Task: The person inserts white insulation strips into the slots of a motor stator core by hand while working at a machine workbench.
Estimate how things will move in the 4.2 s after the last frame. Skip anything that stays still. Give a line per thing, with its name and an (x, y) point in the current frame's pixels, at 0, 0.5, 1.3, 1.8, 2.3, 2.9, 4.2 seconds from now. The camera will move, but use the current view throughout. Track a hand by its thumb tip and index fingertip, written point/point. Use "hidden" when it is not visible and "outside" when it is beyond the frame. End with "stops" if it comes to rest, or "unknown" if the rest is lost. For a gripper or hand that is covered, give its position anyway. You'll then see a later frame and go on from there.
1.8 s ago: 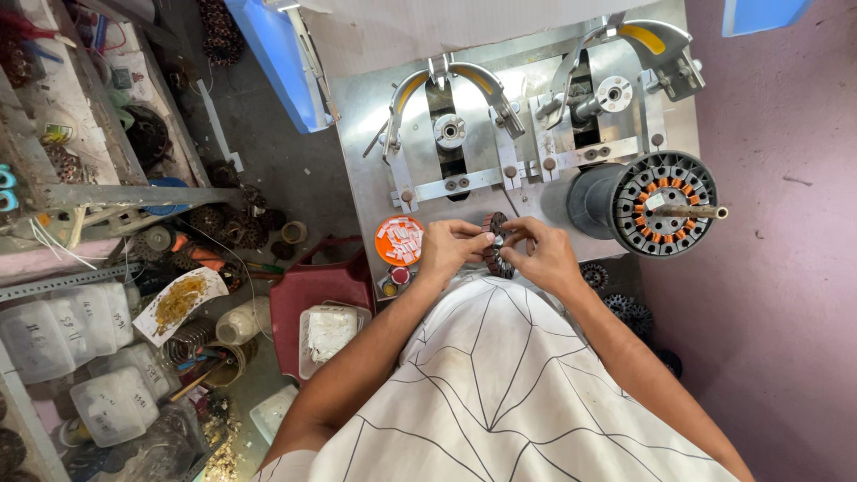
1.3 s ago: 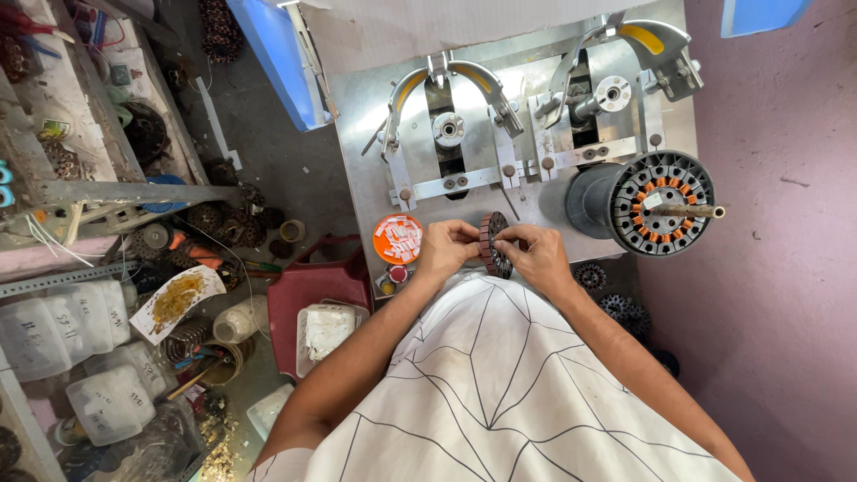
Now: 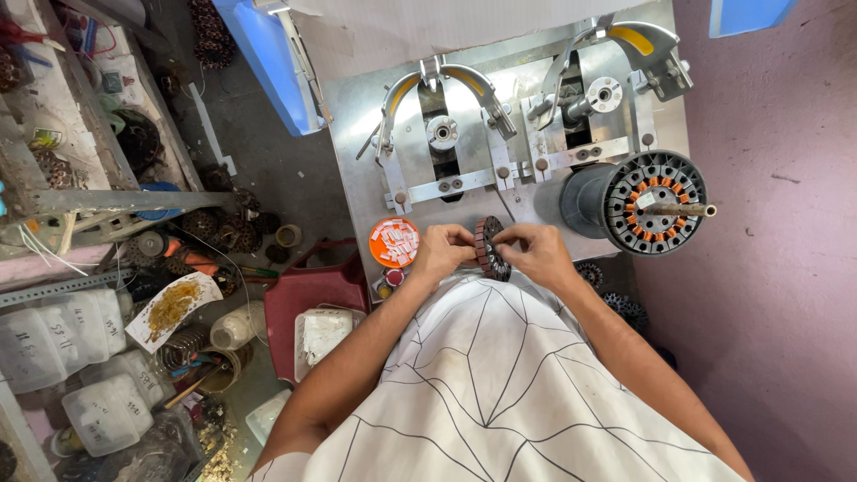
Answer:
white insulation strip: hidden (524, 235) (531, 226) (515, 236) (500, 239) (483, 238) hidden
left hand: (478, 251)/(478, 243) (478, 229)/(479, 220) (518, 230)/(518, 224) (509, 238)/(509, 233) (493, 243)/(492, 239) (480, 235)/(479, 238) (517, 250)/(520, 237)
right hand: (504, 246)/(503, 237) (523, 239)/(534, 231) (539, 236)/(540, 228) (521, 237)/(527, 236) (504, 239)/(506, 226) (493, 244)/(492, 235) (551, 193)/(502, 199)

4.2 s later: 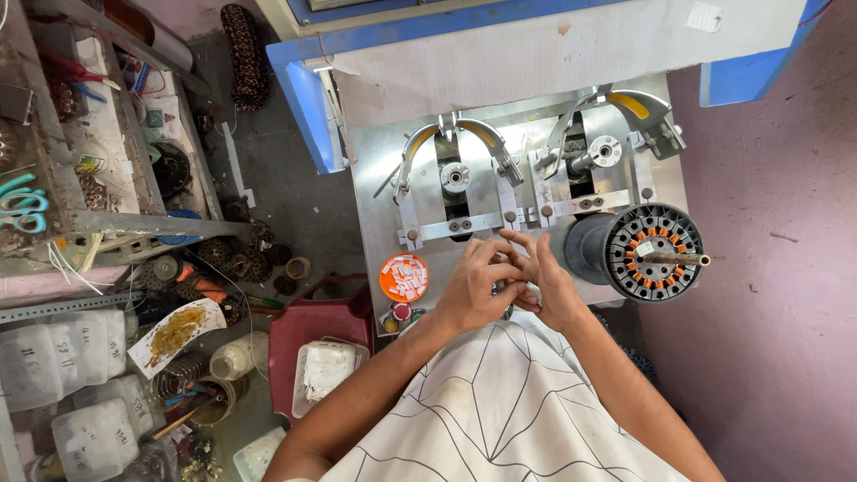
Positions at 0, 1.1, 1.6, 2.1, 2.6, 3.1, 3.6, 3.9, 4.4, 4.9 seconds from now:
white insulation strip: hidden (505, 258) (500, 269) (491, 276) (489, 278) (487, 280) hidden hidden hidden hidden
white insulation strip: hidden hidden hidden hidden hidden hidden hidden (519, 287) (518, 270) (503, 259)
left hand: (516, 287)/(520, 275) (500, 260)/(496, 256) (491, 276)/(492, 270) (486, 271)/(487, 272) (473, 279)/(481, 268) (480, 283)/(478, 271) (472, 272)/(473, 258) (512, 287)/(513, 277) (503, 264)/(501, 257) (497, 261)/(494, 259)
right hand: (549, 234)/(503, 238) (510, 260)/(513, 257) (502, 274)/(504, 262) (498, 281)/(497, 273) (499, 282)/(500, 274) (495, 282)/(495, 275) (499, 268)/(491, 270) (543, 228)/(498, 245) (535, 233)/(510, 252) (509, 256)/(510, 253)

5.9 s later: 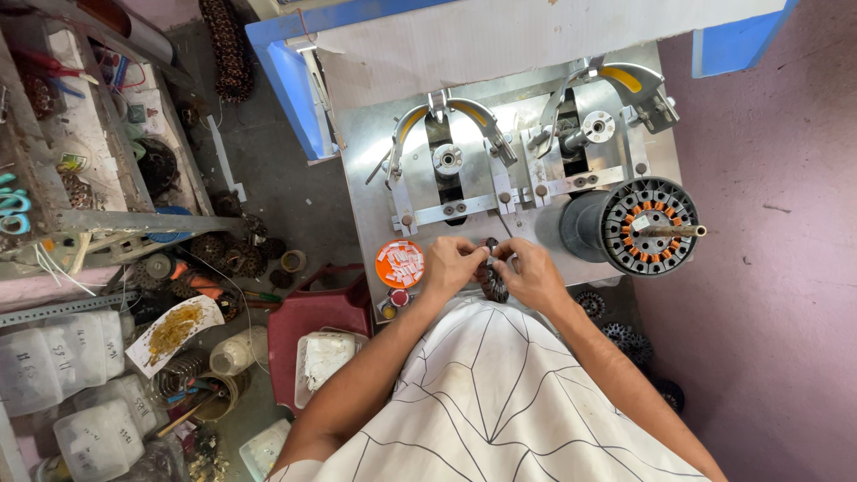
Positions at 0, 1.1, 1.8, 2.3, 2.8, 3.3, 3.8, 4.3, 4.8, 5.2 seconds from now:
left hand: (485, 250)/(478, 253) (473, 266)/(478, 256) (479, 275)/(476, 259) (485, 270)/(493, 253) (498, 270)/(503, 257) (497, 273)/(499, 256) (499, 275)/(498, 259) (481, 275)/(481, 258) (480, 275)/(480, 257) (477, 261)/(480, 238)
right hand: (497, 262)/(499, 253) (497, 269)/(498, 261) (494, 272)/(492, 264) (511, 272)/(512, 267) (519, 279)/(520, 273) (516, 277)/(518, 272) (516, 278)/(516, 273) (507, 282)/(501, 270) (506, 276)/(496, 269) (512, 257)/(500, 247)

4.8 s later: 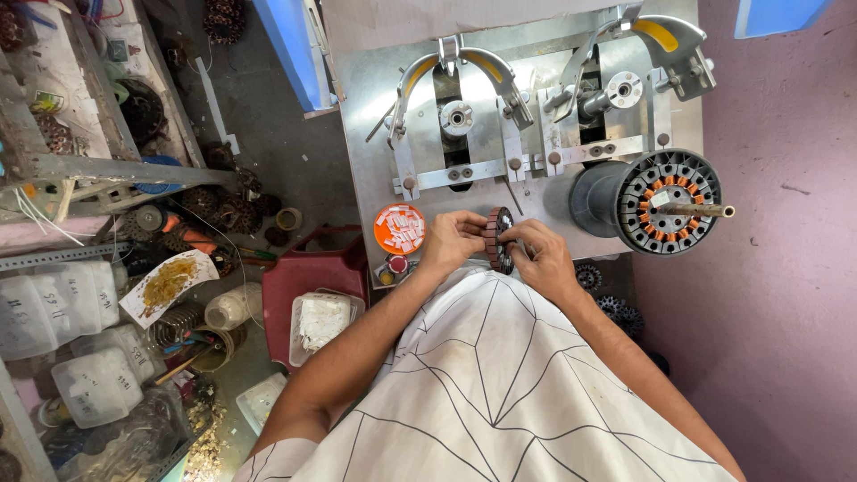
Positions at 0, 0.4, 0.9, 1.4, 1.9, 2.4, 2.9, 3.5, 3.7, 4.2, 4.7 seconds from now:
small dark slotted stator core: (499, 241) (502, 236) (515, 249) (515, 249) (515, 249) (515, 249) (515, 249) (515, 249) (515, 249) (509, 243) (504, 243)
white insulation strip: hidden hidden (540, 237) hidden hidden hidden (515, 211) (518, 210) (516, 218) (503, 233) (500, 237)
left hand: (487, 243)/(487, 224) (485, 229)/(489, 205) (527, 243)/(530, 235) (529, 253)/(535, 233) (529, 244)/(533, 240) (507, 211)/(514, 210) (510, 212)/(506, 207) (505, 216)/(503, 208) (506, 211)/(491, 207) (496, 230)/(490, 229) (483, 234)/(489, 228)
right hand: (514, 245)/(505, 237) (523, 226)/(510, 215) (549, 189)/(513, 209) (538, 192)/(519, 216) (552, 188)/(525, 215) (518, 227)/(519, 216) (522, 220)/(524, 212) (521, 220)/(523, 204) (521, 225)/(522, 210) (509, 239)/(508, 233) (510, 242)/(512, 233)

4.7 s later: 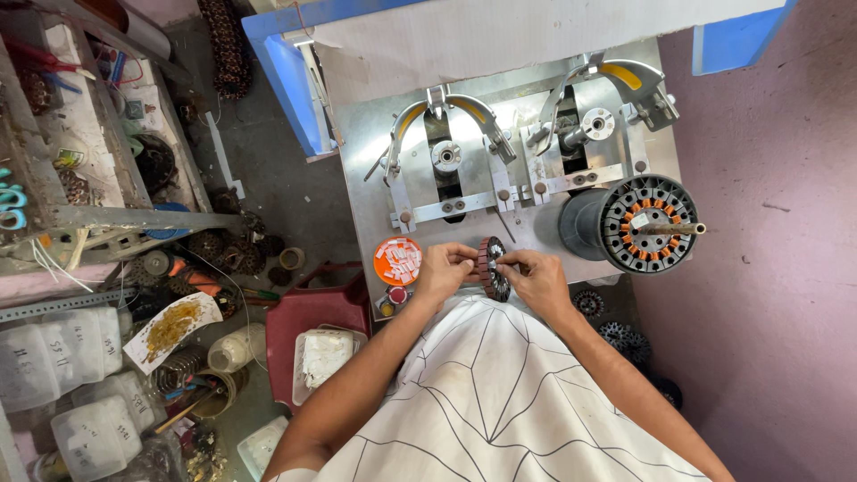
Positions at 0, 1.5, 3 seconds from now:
small dark slotted stator core: (493, 269) (488, 266) (548, 239)
left hand: (475, 262)/(480, 256) (475, 255)/(472, 240) (526, 283)/(519, 276)
right hand: (500, 268)/(501, 259) (495, 263)/(496, 256) (550, 282)/(553, 274)

